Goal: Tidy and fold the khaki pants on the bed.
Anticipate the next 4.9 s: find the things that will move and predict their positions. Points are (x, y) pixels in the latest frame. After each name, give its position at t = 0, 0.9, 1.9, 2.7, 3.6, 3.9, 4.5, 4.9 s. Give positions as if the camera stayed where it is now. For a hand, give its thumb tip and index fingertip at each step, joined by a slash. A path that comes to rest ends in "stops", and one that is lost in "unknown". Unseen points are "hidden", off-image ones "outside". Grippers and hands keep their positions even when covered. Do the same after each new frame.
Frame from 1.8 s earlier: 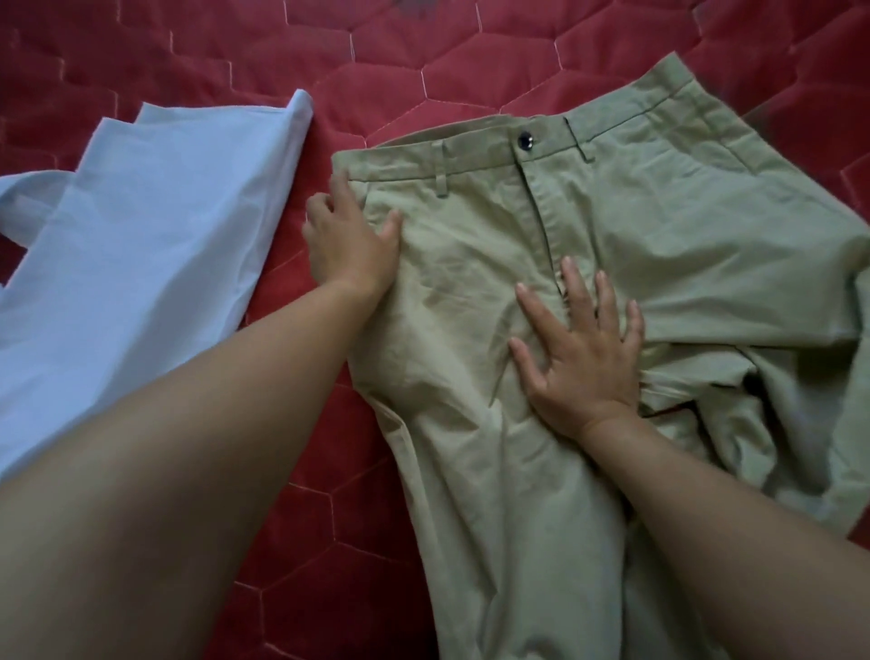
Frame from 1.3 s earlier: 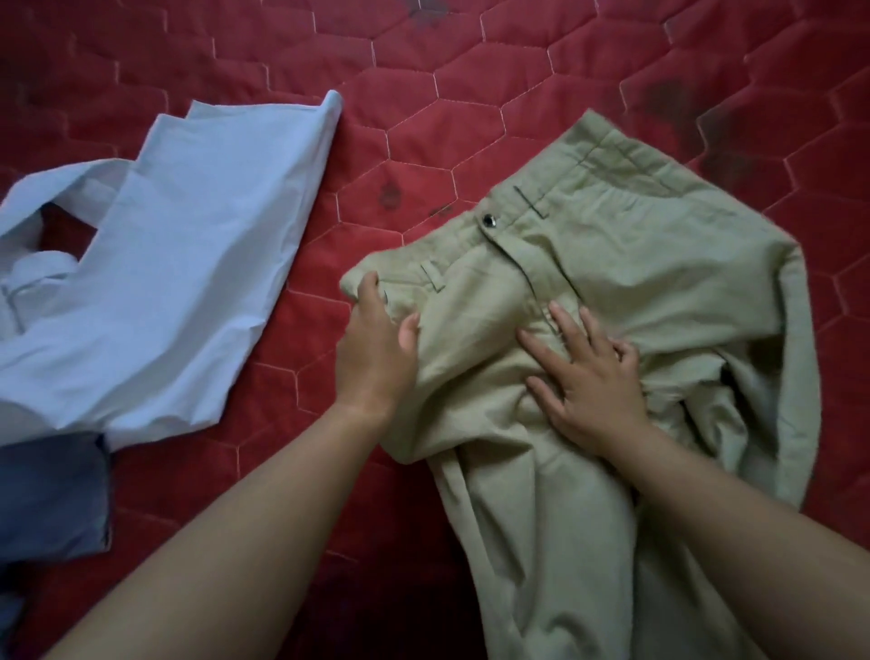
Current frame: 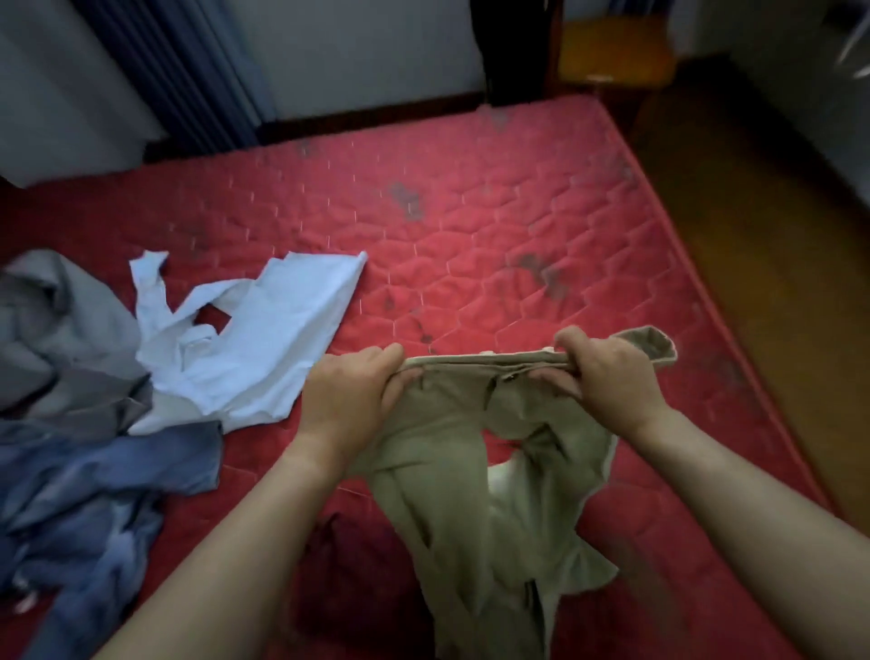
khaki pants: (489, 476) hidden hidden hidden hidden hidden outside outside

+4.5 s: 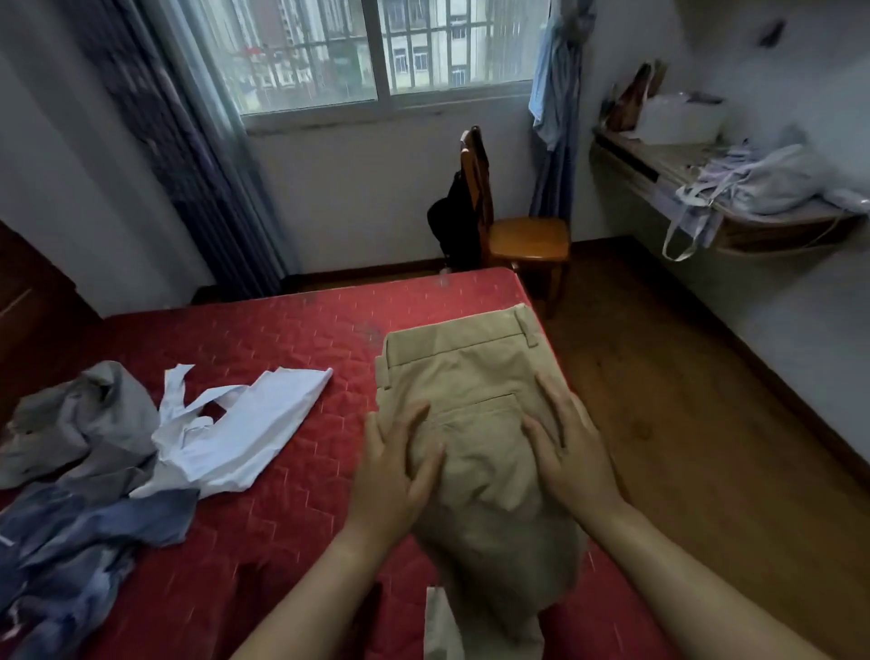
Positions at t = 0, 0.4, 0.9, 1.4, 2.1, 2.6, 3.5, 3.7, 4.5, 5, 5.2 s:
khaki pants: (483, 490) (454, 440) (459, 467) (467, 496) (472, 506) (474, 500) (500, 503) (502, 504) (520, 516) (517, 501) (515, 503)
left hand: (444, 441)/(429, 400) (411, 384)/(399, 352) (428, 470)/(415, 448) (453, 546)/(441, 524) (454, 569)/(453, 541) (475, 567)/(465, 539) (521, 584)/(521, 547) (525, 587)/(526, 550) (545, 601)/(552, 569) (543, 592)/(541, 562) (523, 588)/(501, 559)
right hand: (523, 415)/(532, 366) (470, 361)/(479, 324) (483, 453)/(494, 430) (513, 544)/(518, 525) (518, 580)/(527, 569) (534, 596)/(533, 582) (606, 629)/(628, 615) (626, 647)/(629, 651) (581, 655)/outside (618, 626)/(634, 619) (598, 592)/(612, 584)

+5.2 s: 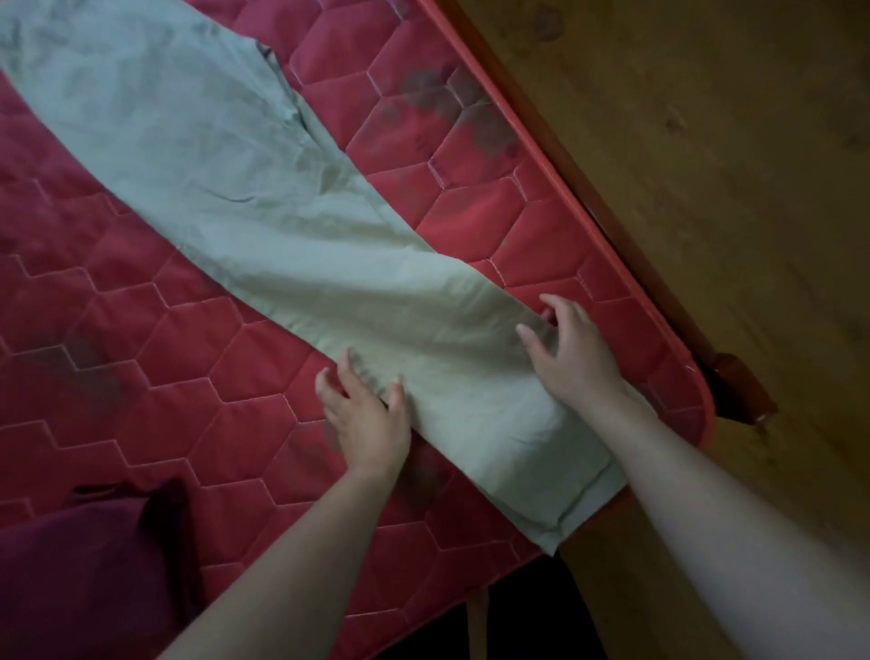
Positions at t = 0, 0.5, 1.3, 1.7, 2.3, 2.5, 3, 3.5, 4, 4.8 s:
khaki pants: (326, 245) (298, 256) (284, 300) (285, 299) (282, 301) (256, 295) (173, 188) (213, 228) (266, 313) (176, 235)
left hand: (395, 377)/(345, 351) (375, 403)/(352, 361) (297, 433)/(261, 404) (303, 447)/(262, 424) (322, 468)/(299, 454) (308, 471)/(277, 436) (189, 307)/(148, 281) (237, 355)/(193, 336) (288, 484)/(261, 467) (95, 268)/(91, 269)
right hand: (519, 326)/(540, 296) (506, 365)/(513, 336) (399, 341)/(415, 319) (406, 378)/(424, 330) (435, 409)/(445, 356) (429, 410)/(418, 356) (275, 221)/(283, 154) (317, 288)/(323, 234) (396, 417)/(408, 384) (220, 186)/(231, 163)

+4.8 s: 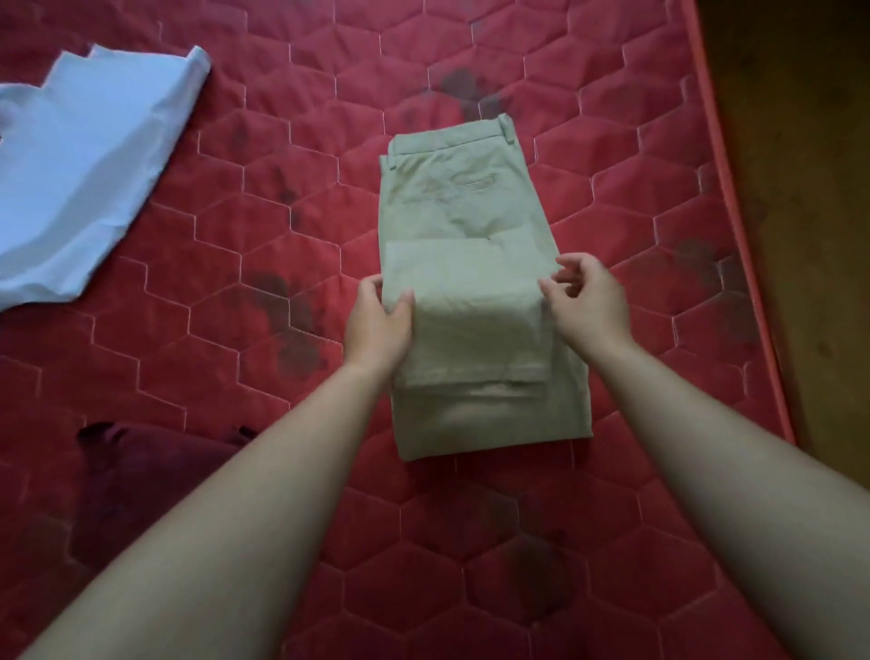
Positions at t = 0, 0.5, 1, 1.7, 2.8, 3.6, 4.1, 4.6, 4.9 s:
khaki pants: (478, 293) (471, 292) (476, 278) (474, 280) (468, 261) (475, 340) (481, 331) stops
left hand: (407, 288)/(392, 280) (410, 280)/(402, 280) (403, 162)/(390, 159) (420, 224)/(404, 231) (420, 306)/(399, 292) (399, 256)/(398, 284) (414, 221)/(399, 215) (414, 346)/(403, 339) (449, 395)/(456, 360)
right hand: (540, 277)/(552, 260) (505, 281)/(528, 262) (521, 137)/(522, 138) (504, 218)/(532, 208) (522, 288)/(545, 268) (514, 244)/(528, 261) (525, 206)/(530, 200) (542, 341)/(548, 331) (494, 371)/(494, 335)

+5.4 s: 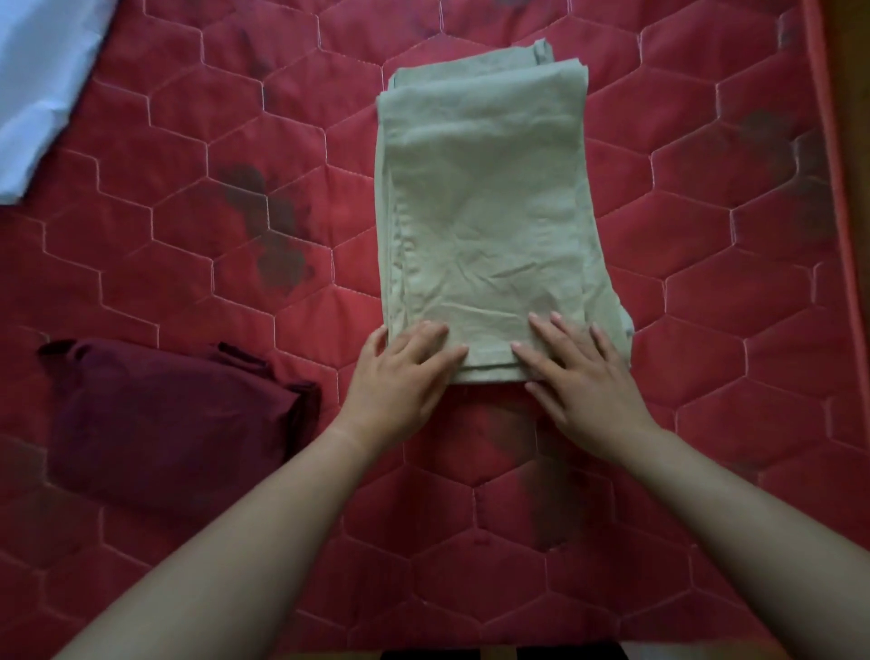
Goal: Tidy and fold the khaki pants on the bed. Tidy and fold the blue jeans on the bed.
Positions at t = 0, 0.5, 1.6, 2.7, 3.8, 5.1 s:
khaki pants: (492, 225) (488, 233) (478, 213) (547, 409) hidden hidden
left hand: (448, 376)/(460, 350) (434, 355)/(429, 336) (449, 192)/(440, 155) (485, 406)/(431, 348) unknown
right hand: (528, 385)/(516, 344) (560, 349)/(557, 338) (479, 187)/(476, 147) (587, 392)/(625, 335) unknown

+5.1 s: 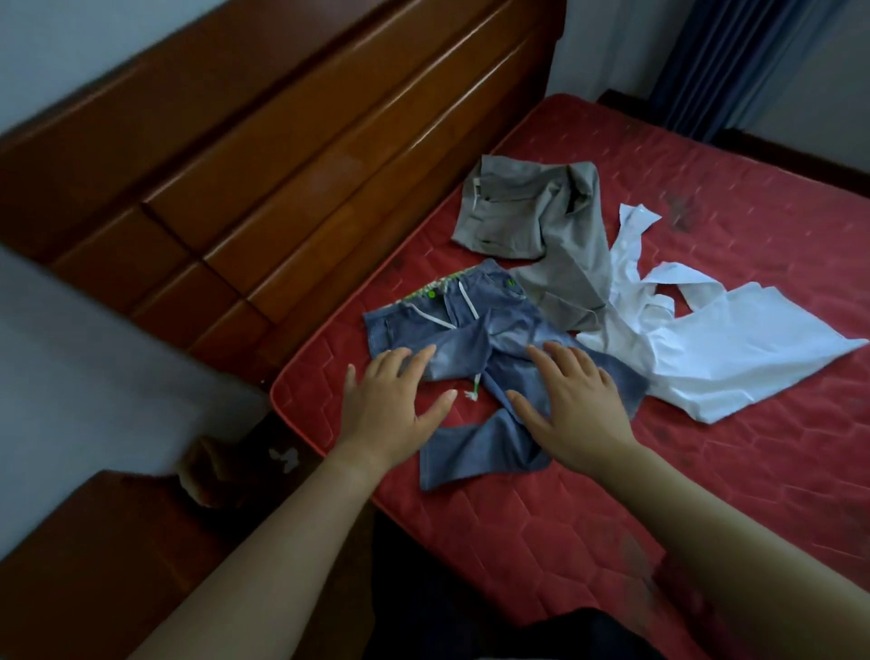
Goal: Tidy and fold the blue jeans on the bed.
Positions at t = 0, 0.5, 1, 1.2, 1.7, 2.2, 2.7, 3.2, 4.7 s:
blue jeans: (492, 351) (492, 351) (465, 354) (464, 355) (482, 343) (536, 339) (636, 626) outside hidden
left hand: (452, 390)/(430, 345) (392, 284)/(388, 270) (415, 304)/(411, 291) (406, 311)/(399, 302) (407, 293)/(402, 289) (473, 186)/(457, 174) (577, 374)/(530, 368) (784, 639)/(848, 574) unknown
right hand: (511, 392)/(530, 346) (425, 286)/(443, 268) (456, 292)/(450, 270) (455, 293)/(454, 267) (484, 291)/(488, 289) (675, 206)/(681, 210) outside outside unknown

